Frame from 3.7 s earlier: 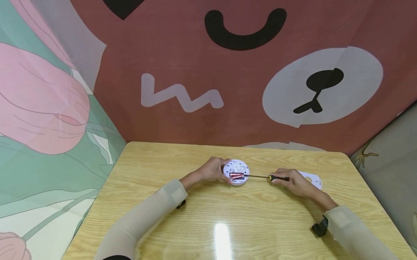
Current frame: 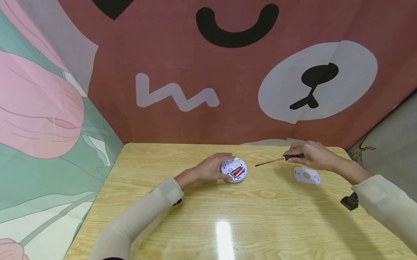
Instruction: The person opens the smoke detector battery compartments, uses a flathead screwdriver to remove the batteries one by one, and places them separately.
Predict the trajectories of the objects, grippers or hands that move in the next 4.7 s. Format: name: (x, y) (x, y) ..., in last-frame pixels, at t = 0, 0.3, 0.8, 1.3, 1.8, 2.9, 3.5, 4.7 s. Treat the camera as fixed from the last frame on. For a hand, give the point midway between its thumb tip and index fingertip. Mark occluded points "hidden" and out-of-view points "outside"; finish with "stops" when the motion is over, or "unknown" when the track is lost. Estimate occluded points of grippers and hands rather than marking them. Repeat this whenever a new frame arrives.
screwdriver with black and yellow handle: (282, 159) (280, 159) (277, 160) (273, 161) (270, 162) (266, 160) (263, 159) (256, 156)
right hand: (289, 160) (286, 160) (282, 161) (278, 163) (274, 163) (271, 161) (269, 159) (268, 154)

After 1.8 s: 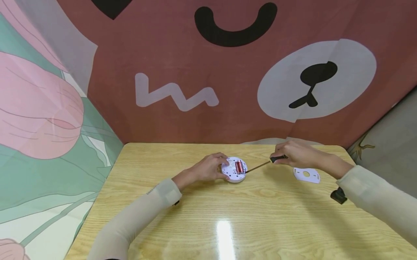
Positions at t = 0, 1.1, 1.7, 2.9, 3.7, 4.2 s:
screwdriver with black and yellow handle: (270, 161) (265, 159) (263, 158) (255, 155) (255, 155) (260, 156)
right hand: (274, 162) (271, 160) (268, 158) (268, 153) (266, 153) (268, 157)

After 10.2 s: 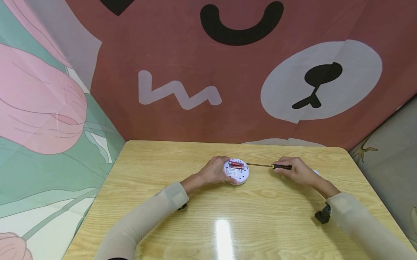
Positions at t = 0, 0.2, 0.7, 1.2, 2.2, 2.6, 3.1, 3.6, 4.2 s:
screwdriver with black and yellow handle: (271, 166) (273, 164) (276, 158) (280, 153) (287, 151) stops
right hand: (276, 168) (277, 166) (281, 160) (286, 156) (292, 153) (293, 154) (293, 154) (292, 155) (292, 151)

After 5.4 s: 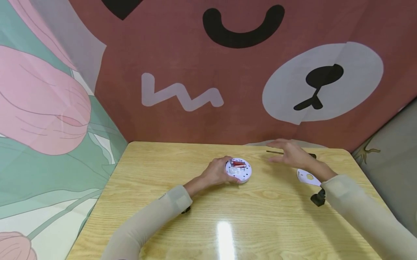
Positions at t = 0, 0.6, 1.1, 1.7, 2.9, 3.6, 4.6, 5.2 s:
red battery: (239, 165) (239, 165) (239, 166) (239, 165) (241, 165) (241, 166) (245, 167) (249, 165)
right hand: (269, 153) (258, 159) (249, 162) (242, 164) (239, 166) (240, 168) (243, 169) (247, 167)

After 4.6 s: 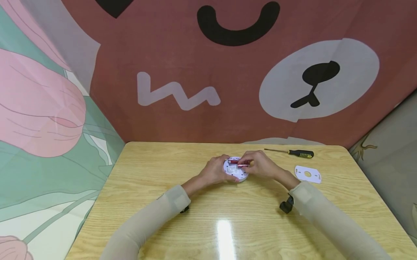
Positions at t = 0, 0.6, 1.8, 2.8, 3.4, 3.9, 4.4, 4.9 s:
red battery: (243, 165) (247, 164) (267, 158) (288, 156) (300, 156) (310, 157) (316, 161) (318, 164)
right hand: (241, 168) (245, 166) (267, 161) (288, 158) (301, 159) (309, 160) (315, 163) (316, 166)

